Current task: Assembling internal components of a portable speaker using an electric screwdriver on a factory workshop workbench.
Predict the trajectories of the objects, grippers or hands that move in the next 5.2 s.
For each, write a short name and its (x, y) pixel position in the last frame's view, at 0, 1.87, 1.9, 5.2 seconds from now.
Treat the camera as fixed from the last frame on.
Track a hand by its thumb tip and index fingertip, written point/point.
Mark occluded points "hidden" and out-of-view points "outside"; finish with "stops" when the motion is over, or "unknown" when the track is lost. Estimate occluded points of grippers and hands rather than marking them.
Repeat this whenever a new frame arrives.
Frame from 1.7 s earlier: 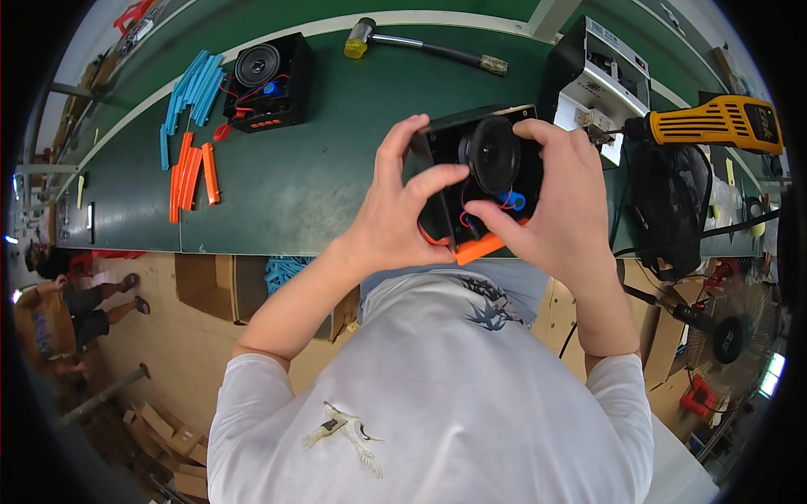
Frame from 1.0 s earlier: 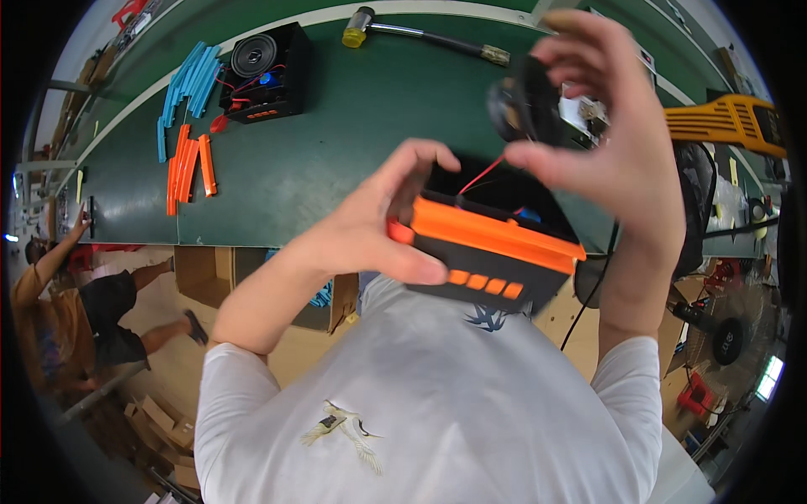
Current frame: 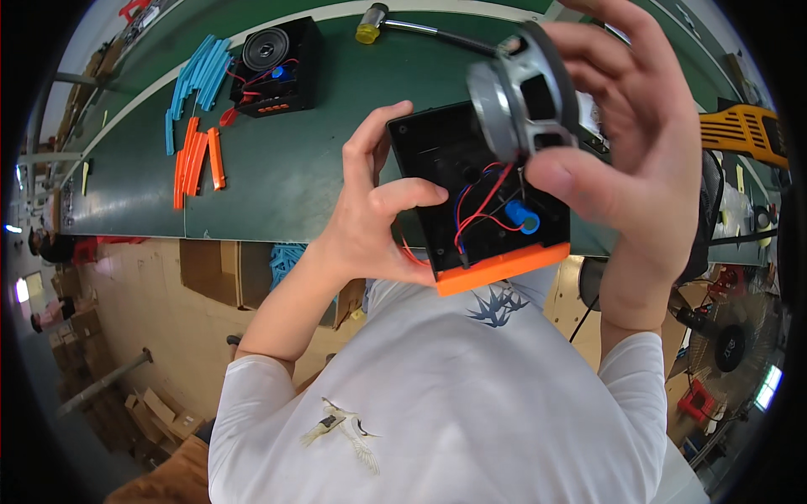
black speaker housing with orange trim: (477, 195) (480, 164) (481, 164) outside
round black speaker driver: (526, 98) (514, 161) (512, 159) hidden
left hand: (463, 268)/(446, 185) (467, 230)/(463, 182) (467, 231)/(464, 182) (67, 325)/(35, 214)
right hand: (513, 108)/outside (512, 208)/(526, 120) (508, 205)/(524, 120) (468, 191)/(477, 184)

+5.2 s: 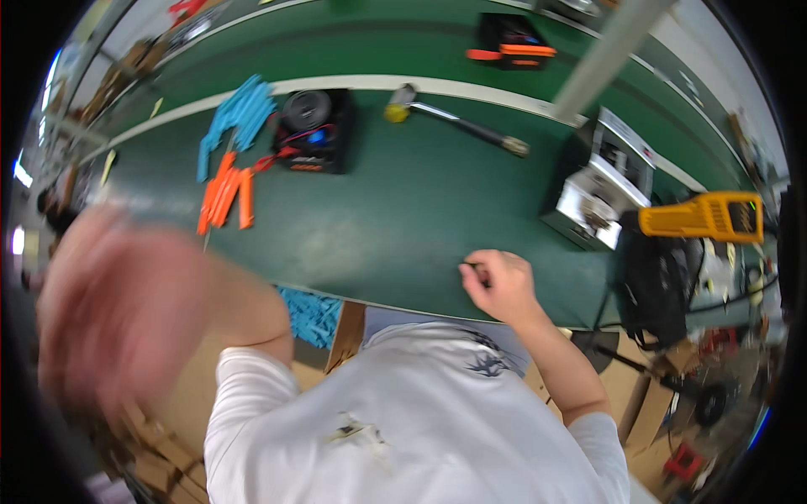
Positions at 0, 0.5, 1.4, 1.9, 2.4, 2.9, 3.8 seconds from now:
black speaker housing with orange strap: (313, 131) (313, 131) (456, 216) (483, 235) (465, 247) (467, 251) (444, 236)
yellow electric screwdriver: (696, 218) (696, 218) (696, 218) (696, 218) (696, 218) (696, 218) (691, 269)
round black speaker driver: (305, 111) (305, 111) (454, 188) (471, 212) (451, 216) (456, 215) (427, 205)
left hand: (128, 308)/(113, 205) (334, 156)/(259, 128) (456, 285)/(399, 205) (396, 210)/(406, 171) (370, 203)/(446, 191) (386, 201)/(457, 192) (360, 190)/(424, 173)
right hand: (468, 265)/(476, 260) (473, 262)/(480, 258) (500, 229)/(493, 212) (518, 243)/(511, 206) (515, 236)/(504, 207) (521, 233)/(501, 210) (700, 235)/(711, 200)

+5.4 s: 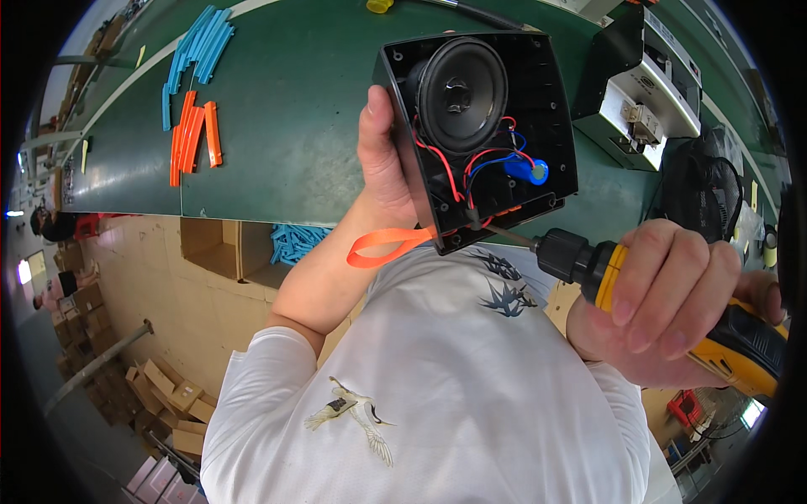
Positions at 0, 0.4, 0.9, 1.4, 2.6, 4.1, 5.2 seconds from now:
black speaker housing with orange strap: (479, 136) (478, 135) (475, 123) (474, 110) (458, 99) (475, 124) (478, 121)
yellow electric screwdriver: (668, 302) (666, 300) (686, 281) (692, 291) (675, 313) (692, 305) (684, 295)
round black speaker driver: (462, 94) (462, 92) (488, 69) (491, 53) (442, 44) (462, 62) (476, 63)
left hand: (322, 90)/(434, 44) (355, 78)/(453, 51) (404, 28)/(470, 40) (356, 13)/(451, 10) (316, 35)/(402, 4) (273, 67)/outside (308, 51)/outside

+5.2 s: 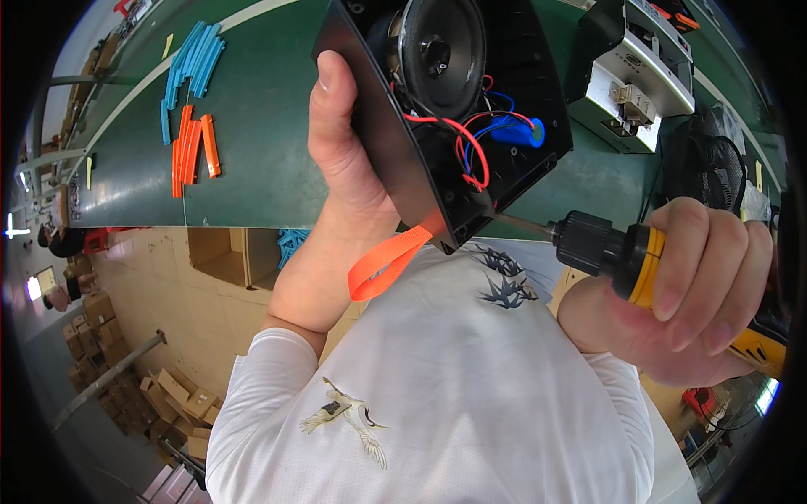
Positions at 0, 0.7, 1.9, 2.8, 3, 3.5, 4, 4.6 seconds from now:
black speaker housing with orange strap: (448, 113) (443, 115) (381, 118) (429, 138) (462, 150) (483, 153) (505, 163) (502, 178)
yellow electric screwdriver: (681, 280) (706, 297) (755, 269) (740, 126) stops
round black speaker driver: (440, 55) (412, 55) (330, 97) (401, 101) (437, 115) (464, 119) (497, 128) (493, 135)
left hand: (276, 64)/outside (279, 72)/(382, 8) (287, 93)/(349, 41) (340, 95)/(458, 67) (363, 102)/(452, 87) (380, 106)/(458, 74) (474, 256)/(470, 107) (465, 260)/(476, 98)
right hand: (745, 401)/(709, 335) (743, 374)/(729, 356) unknown

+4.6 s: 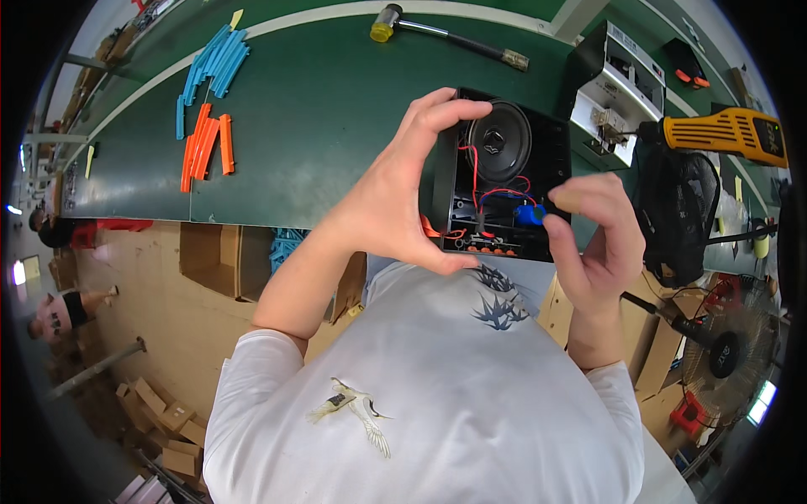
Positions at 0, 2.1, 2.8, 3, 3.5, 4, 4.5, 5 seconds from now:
black speaker housing with orange strap: (502, 176) (467, 175) (466, 173) (470, 169) (464, 164) (479, 157) (478, 166) (474, 176)
round black speaker driver: (496, 141) (595, 148) (593, 136) (598, 136) (596, 133) (613, 141) (592, 83) (562, 99)
left hand: (468, 252)/(485, 110) (412, 256)/(438, 139) (413, 259)/(441, 132) (422, 256)/(446, 138) (419, 251)/(443, 135) (426, 259)/(442, 134) (433, 258)/(449, 123) (438, 255)/(440, 133)
right hand: (550, 210)/(570, 191) (559, 178)/(642, 124) (560, 166)/(634, 114) (563, 167)/(642, 117) (564, 162)/(639, 115) (573, 171)/(663, 132) (574, 124)/(649, 71) (551, 142)/(573, 66)

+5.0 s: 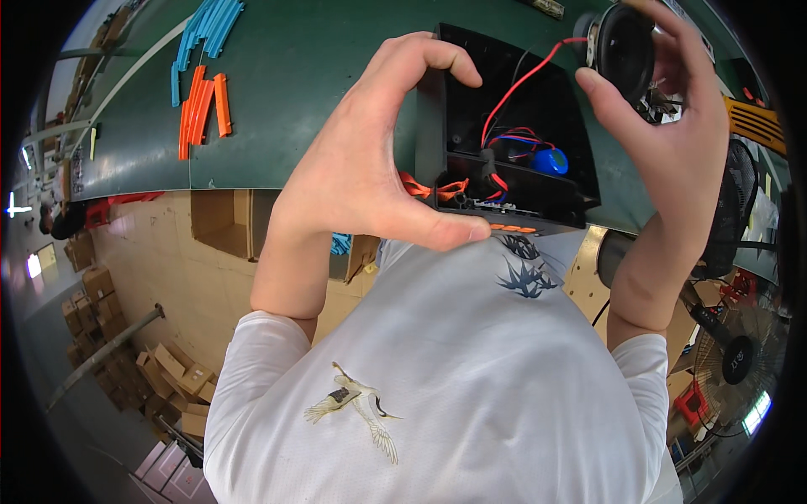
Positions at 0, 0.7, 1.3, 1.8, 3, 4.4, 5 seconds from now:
black speaker housing with orange strap: (511, 135) (443, 50) (466, 43) (471, 43) (433, 33) (486, 98) (489, 97)
round black speaker driver: (618, 54) (540, 125) (513, 124) hidden (500, 134) (530, 16) (583, 129)
left hand: (462, 228)/(468, 79) (445, 103)/(462, 53) (480, 117)/(473, 35) (500, 62)/(502, 30) (438, 90)/outside (451, 129)/(470, 122) (465, 154)/(486, 152)
right hand: (602, 103)/(631, 19) (529, 147)/(549, 99) (486, 135)/(491, 85) (477, 112)/(482, 104) (481, 159)/(514, 84) (544, 61)/outside (581, 147)/(585, 80)

